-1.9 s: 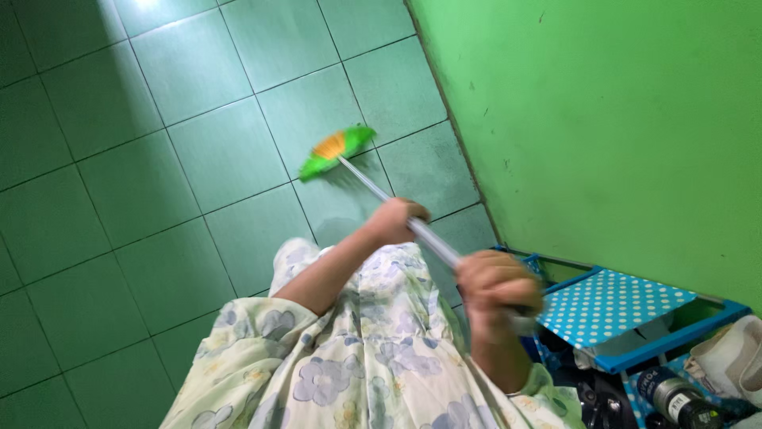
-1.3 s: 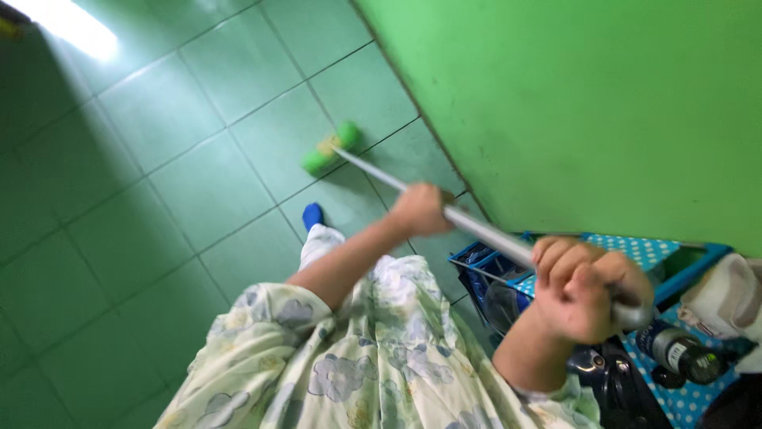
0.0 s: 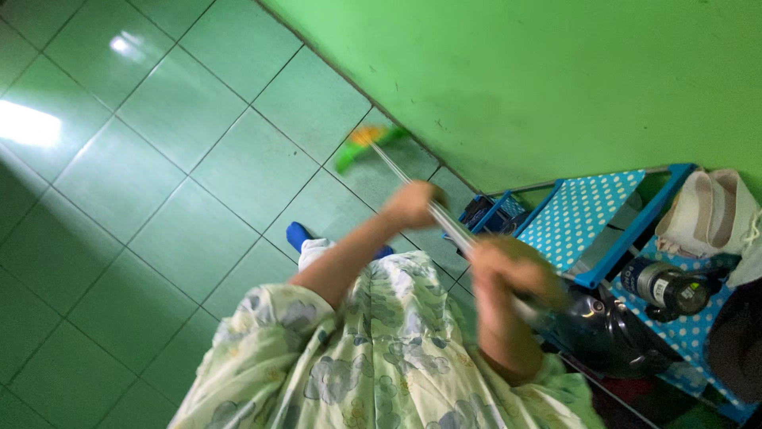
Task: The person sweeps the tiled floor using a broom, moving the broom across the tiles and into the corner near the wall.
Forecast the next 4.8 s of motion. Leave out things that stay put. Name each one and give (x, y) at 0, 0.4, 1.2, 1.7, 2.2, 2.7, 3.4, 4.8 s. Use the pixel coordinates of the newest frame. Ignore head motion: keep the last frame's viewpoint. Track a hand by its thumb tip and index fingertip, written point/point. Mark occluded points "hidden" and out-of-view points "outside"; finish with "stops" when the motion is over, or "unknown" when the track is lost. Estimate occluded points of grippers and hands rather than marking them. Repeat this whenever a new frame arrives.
green and orange broom with silver handle: (396, 169) (328, 108) (262, 110) (228, 15) outside outside outside outside
left hand: (442, 222)/(441, 212) (379, 164)/(372, 138) (324, 145)/(317, 142) (327, 76)/(323, 69) (262, 46)/(257, 49) outside outside outside
right hand: (487, 271)/(499, 287) (385, 167)/(397, 181) (309, 162)/(317, 167) outside (209, 28)/(224, 36) outside outside outside

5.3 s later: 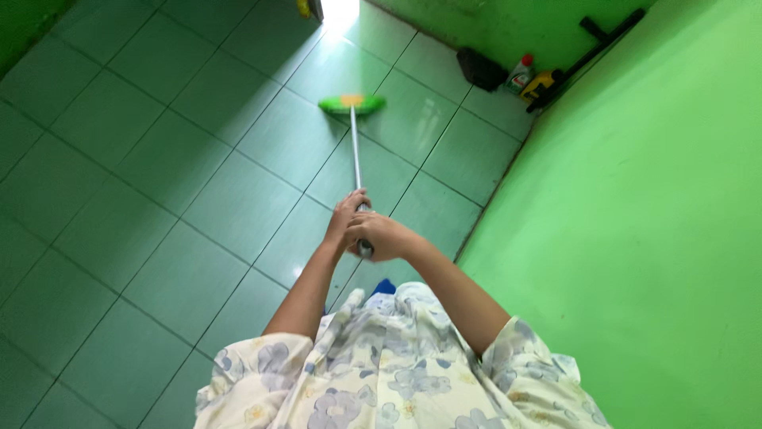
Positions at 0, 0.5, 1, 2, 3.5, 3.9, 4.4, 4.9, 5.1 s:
green and orange broom with silver handle: (356, 161) (364, 217) (367, 146) (366, 171) (346, 134) (370, 202) (371, 126) (410, 200) (410, 182)
left hand: (368, 210)/(367, 203) (394, 258)/(376, 267) (384, 205)/(378, 199) (388, 222)/(371, 206) (375, 242)/(341, 193) (398, 237)/(379, 247) (374, 235)/(358, 198) (439, 230)/(425, 231) (439, 218)/(426, 222)
right hand: (356, 254)/(350, 250) (375, 371)/(371, 331) (355, 243)/(375, 242) (346, 305)/(346, 298) (343, 196)/(351, 200) (360, 354)/(374, 309) (369, 184)/(377, 185) (413, 238)/(435, 256) (423, 236)/(442, 250)

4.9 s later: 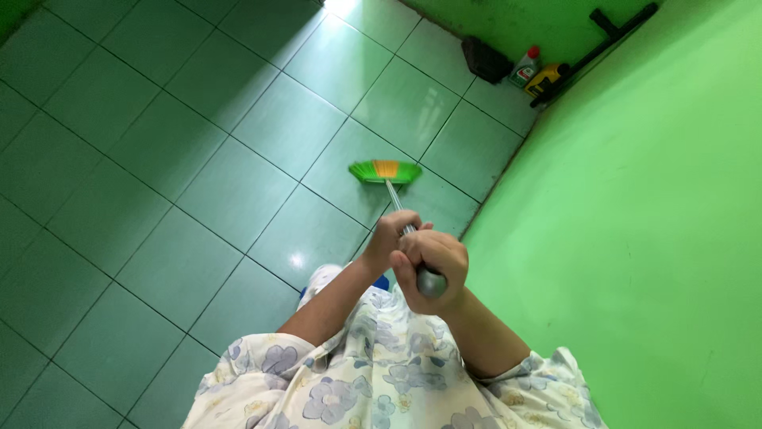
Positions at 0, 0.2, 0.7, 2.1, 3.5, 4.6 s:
green and orange broom with silver handle: (396, 201) (398, 182) (411, 56) outside outside outside
left hand: (429, 230)/(414, 230) (429, 217)/(416, 221) (430, 130)/(418, 126) (439, 40)/(435, 38) (521, 8)/(512, 13) (457, 26)/(452, 23)
right hand: (394, 246)/(416, 265) (406, 242)/(424, 258) (406, 147)/(421, 150) (429, 31)/(445, 35) outside (485, 17)/(496, 7)

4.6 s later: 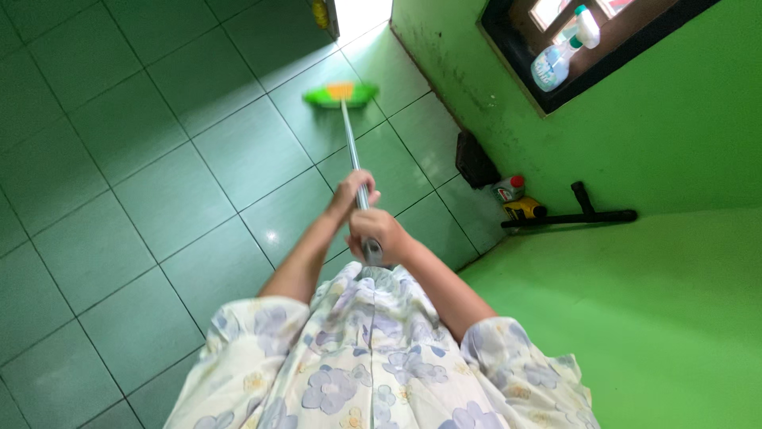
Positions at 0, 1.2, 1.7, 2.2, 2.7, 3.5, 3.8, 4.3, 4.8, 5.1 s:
green and orange broom with silver handle: (352, 147) (312, 170) (300, 163) (240, 253) (253, 205) (272, 233) (257, 245) (246, 306) (255, 288) (254, 345)
left hand: (374, 192)/(368, 187) (353, 232)/(337, 239) (312, 198)/(311, 207) (301, 282)/(284, 283) (276, 252)/(272, 244) (289, 278)/(282, 273) (292, 308)/(283, 294) (278, 335)/(262, 329) (299, 327)/(288, 316) (304, 367)/(288, 360)
right hand: (349, 242)/(360, 240) (293, 359)/(315, 355) (244, 264)/(256, 264) (158, 381)/(185, 388) (194, 322)/(196, 323) (193, 354)/(201, 364) (182, 394)/(200, 411) (148, 428)/outside outside outside

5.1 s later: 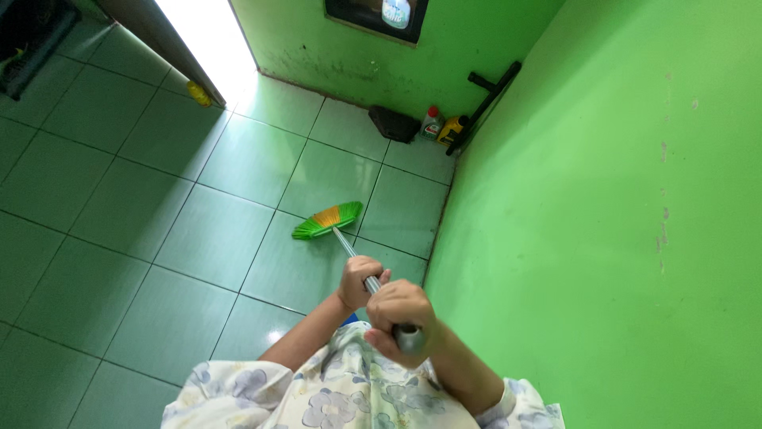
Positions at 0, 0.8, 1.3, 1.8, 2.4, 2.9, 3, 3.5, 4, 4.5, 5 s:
green and orange broom with silver handle: (348, 247) (354, 230) (328, 190) (368, 237) (336, 179) (376, 233) (373, 223) (367, 159) (396, 217) (361, 145) (359, 221)
left hand: (391, 273)/(376, 278) (398, 265)/(383, 271) (360, 235)/(355, 223) (409, 276)/(400, 269) (365, 233)/(365, 211) (412, 255)/(402, 262) (405, 243)/(395, 247) (403, 213)/(402, 193) (427, 252)/(422, 253) (383, 234)/(366, 200) (372, 235)/(361, 248)
right hand: (368, 331)/(397, 332) (395, 322)/(425, 323) (355, 253)/(370, 260) (410, 311)/(431, 315) (364, 248)/(375, 247) (414, 288)/(431, 302) (407, 273)/(428, 286) (414, 218)/(418, 229) (448, 273)/(465, 291) (387, 203)/(391, 210) (367, 270)/(383, 281)

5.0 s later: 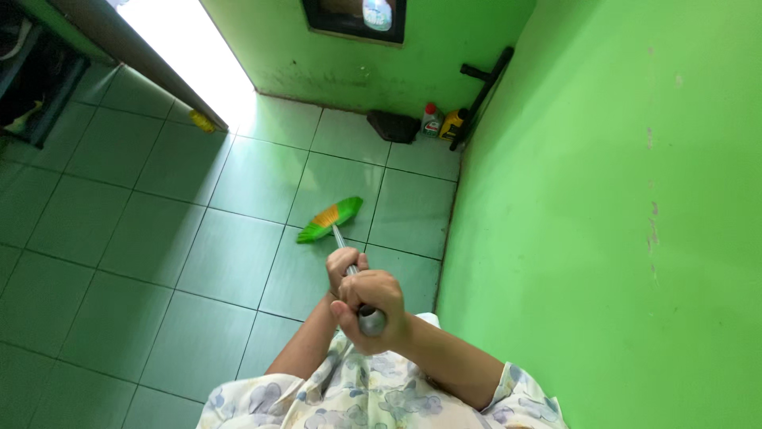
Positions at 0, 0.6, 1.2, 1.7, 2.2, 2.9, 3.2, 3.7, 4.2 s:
green and orange broom with silver handle: (341, 241) (333, 210) (393, 242) (342, 209) (434, 202) (305, 207) (403, 240) (367, 243) (305, 194)
left hand: (364, 250)/(353, 264) (378, 218)/(368, 219) (440, 264)/(433, 265) (395, 206)/(384, 205) (433, 237)/(432, 226) (362, 204)/(348, 216) (447, 260)/(434, 270) (401, 253)/(397, 250) (351, 214)/(335, 209)
right hand: (339, 297)/(357, 307) (382, 294)/(399, 295) (454, 334)/(484, 327) (441, 207)/(451, 208) (364, 305)/(391, 292) (419, 227)/(424, 254) (417, 351)/(448, 362) (388, 280)/(408, 300) (348, 235)/(356, 253)

